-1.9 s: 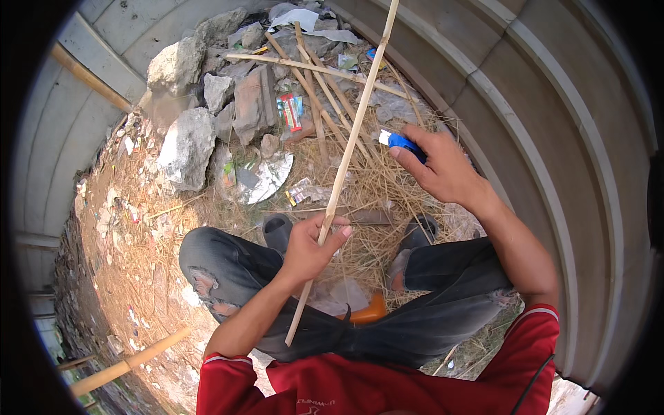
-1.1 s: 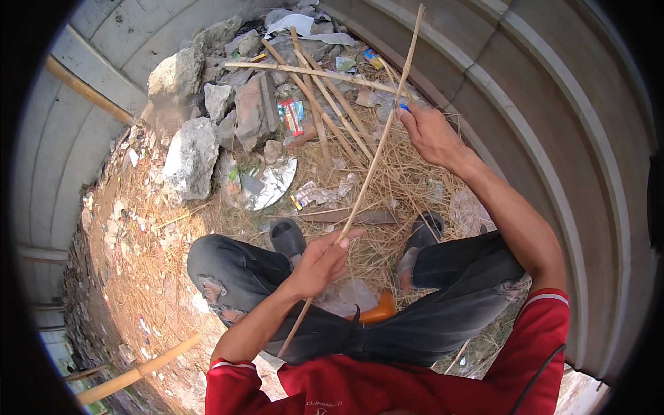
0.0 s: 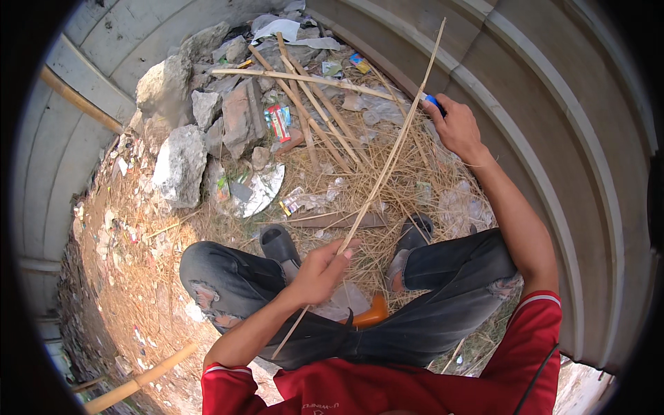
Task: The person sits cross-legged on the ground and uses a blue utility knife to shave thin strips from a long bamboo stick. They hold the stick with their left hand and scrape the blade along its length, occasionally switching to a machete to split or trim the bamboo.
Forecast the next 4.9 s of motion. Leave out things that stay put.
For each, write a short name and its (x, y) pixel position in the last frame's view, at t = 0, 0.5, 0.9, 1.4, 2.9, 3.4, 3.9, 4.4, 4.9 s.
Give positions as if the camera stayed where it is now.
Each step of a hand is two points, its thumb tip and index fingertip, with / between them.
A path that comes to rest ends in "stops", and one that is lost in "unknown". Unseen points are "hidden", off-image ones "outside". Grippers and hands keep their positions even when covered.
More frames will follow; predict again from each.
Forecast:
long bamboo stick: (381, 181) (383, 176) (388, 184) (396, 193) (398, 194) (412, 195) (372, 165) (342, 163) (347, 170)
blue utility knife: (434, 103) (445, 119) (442, 108) (456, 116) (449, 125) (494, 108) (457, 99) (360, 193) (363, 160)
left hand: (349, 252)/(360, 244) (345, 249)/(364, 247) (351, 254)/(366, 248) (353, 260)/(365, 254) (355, 261)/(365, 256) (360, 268)/(369, 261) (342, 234)/(357, 228) (327, 225)/(344, 220) (324, 231)/(342, 222)
right hand: (426, 103)/(436, 110) (434, 105)/(435, 121) (432, 114)/(434, 100) (444, 128)/(445, 122) (438, 145)/(436, 133) (488, 81)/(486, 85) (442, 101)/(447, 108) (340, 212)/(354, 202) (353, 169)/(364, 171)

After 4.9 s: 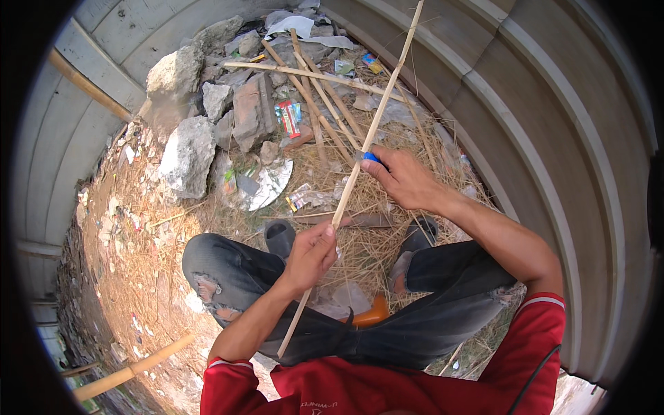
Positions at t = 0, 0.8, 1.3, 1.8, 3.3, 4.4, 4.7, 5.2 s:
long bamboo stick: (357, 168) (377, 164) (357, 165) (390, 181) (345, 171) (372, 157) (337, 161) (340, 160)
blue utility knife: (373, 160) (448, 107) (361, 191) (444, 112) (346, 215) (427, 125) (413, 161) (405, 165)
left hand: (331, 227)/(349, 220) (338, 233)/(358, 227) (333, 225)/(351, 223) (350, 247)/(365, 247) (338, 227)/(344, 220) (354, 229)/(359, 212) (335, 217)/(344, 211) (343, 223)/(345, 231)
right hand: (363, 167)/(374, 171) (442, 110)/(446, 125) (360, 193)/(369, 189) (436, 112)/(444, 119) (344, 221)/(361, 217) (411, 126)/(431, 136) (404, 176)/(426, 168) (402, 176)/(417, 168)

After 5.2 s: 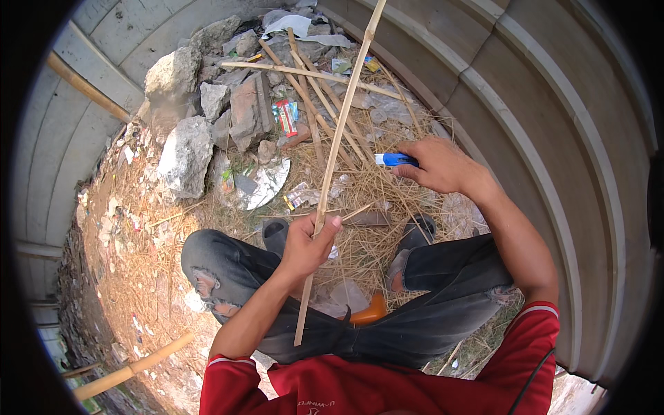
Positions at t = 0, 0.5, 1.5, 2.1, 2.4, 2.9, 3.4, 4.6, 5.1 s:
long bamboo stick: (333, 156) (350, 160) (354, 159) (365, 182) (366, 184) (367, 184) (387, 186) (356, 195) (342, 178)
blue utility knife: (398, 160) (349, 207) (360, 183) (411, 118) (432, 104) (445, 108) (478, 106) (414, 116) (358, 181)
left hand: (338, 218)/(339, 227) (339, 223)/(348, 219) (337, 219)/(348, 213) (342, 234)/(352, 229) (338, 238)/(351, 231) (339, 233)/(354, 233) (351, 241)/(360, 235) (336, 236)/(346, 225) (328, 221)/(341, 215)
right hand: (395, 170)/(411, 163) (345, 214)/(362, 212) (356, 190)/(372, 192) (403, 120)/(416, 132) (425, 104)/(436, 116) (428, 117)/(441, 117) (457, 90)/(455, 98) (404, 120)/(417, 139) (352, 188)/(367, 187)

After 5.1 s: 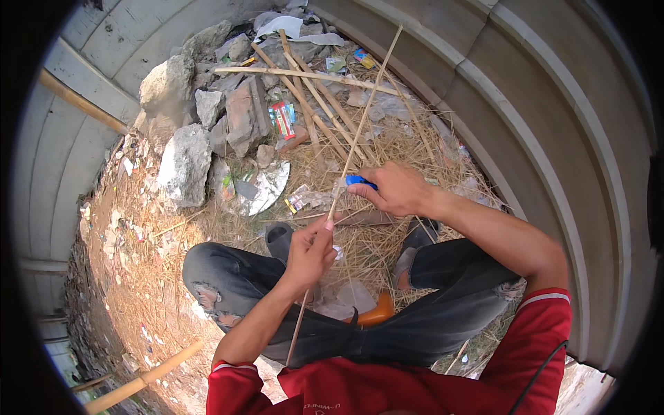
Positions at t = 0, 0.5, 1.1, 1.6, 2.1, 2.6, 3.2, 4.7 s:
long bamboo stick: (342, 179) (374, 193) (374, 175) (382, 185) (377, 178) (353, 174) (353, 177) (350, 159)
blue utility knife: (359, 182) (435, 114) (444, 117) (450, 106) (478, 106) (363, 175) (369, 159) (365, 206)
left hand: (331, 224)/(343, 217) (347, 245)/(355, 232) (337, 232)/(359, 233) (346, 239)/(362, 233) (340, 231)/(361, 231) (328, 218)/(353, 219) (328, 223)/(353, 229) (328, 215)/(342, 195)
right hand: (353, 189)/(369, 187) (427, 115)/(440, 123) (434, 98)/(439, 120) (435, 108)/(436, 95) (459, 85)/(457, 91) (344, 194)/(366, 186) (363, 163)/(377, 165) (359, 212)/(372, 207)

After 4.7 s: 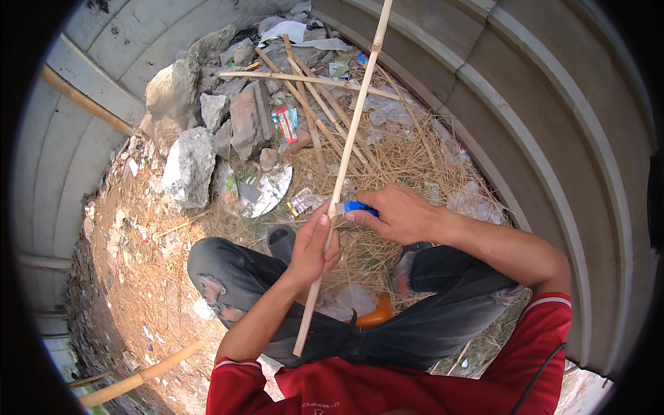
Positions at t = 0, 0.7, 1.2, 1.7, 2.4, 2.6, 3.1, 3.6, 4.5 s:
long bamboo stick: (344, 163) (341, 167) (382, 177) (356, 163) (382, 171) (384, 167) (372, 159) (368, 160) (345, 162)
blue utility knife: (359, 209) (352, 197) (440, 104) (385, 144) (439, 104) (459, 88) (437, 120) (428, 131) (348, 213)
left hand: (324, 217)/(337, 199) (315, 222)/(337, 211) (337, 241)/(361, 233) (318, 231)/(344, 223) (335, 239)/(357, 232) (336, 238)/(359, 230) (330, 232)/(352, 224) (330, 230)/(352, 222) (327, 223)/(334, 206)
right hand: (352, 214)/(367, 210) (345, 205)/(358, 197) (430, 106)/(439, 117) (379, 144)/(390, 147) (427, 106)/(439, 111) (450, 88)/(453, 105) (417, 128)/(437, 130) (412, 152)/(442, 147) (344, 221)/(360, 215)

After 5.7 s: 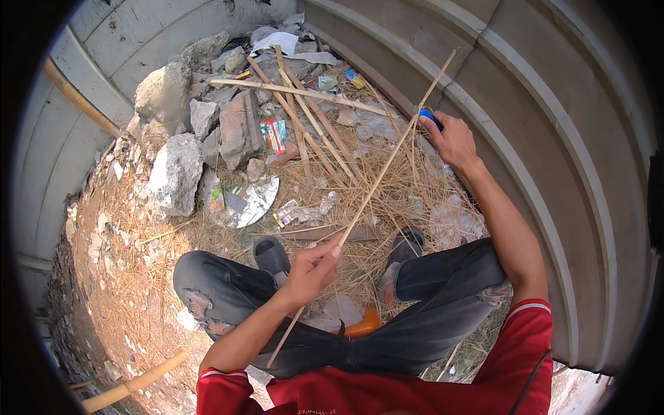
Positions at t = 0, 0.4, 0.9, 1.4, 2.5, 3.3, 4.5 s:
long bamboo stick: (370, 193) (367, 195) (376, 197) (376, 192) (343, 169) (336, 172) (358, 170)
blue utility knife: (430, 117) (432, 117) (441, 117) (479, 119) (351, 195) (339, 214) (434, 115)
left hand: (337, 253)/(346, 234) (327, 249)/(345, 242) (332, 252)/(349, 244) (330, 252)/(348, 243) (322, 235)/(335, 219) (308, 233)/(332, 225) (313, 242)/(339, 231)
right hand: (422, 120)/(432, 127) (424, 119)/(436, 127) (428, 119)/(436, 111) (464, 99)/(463, 107) (334, 213)/(347, 204) (337, 221)/(353, 213) (424, 114)/(433, 129)

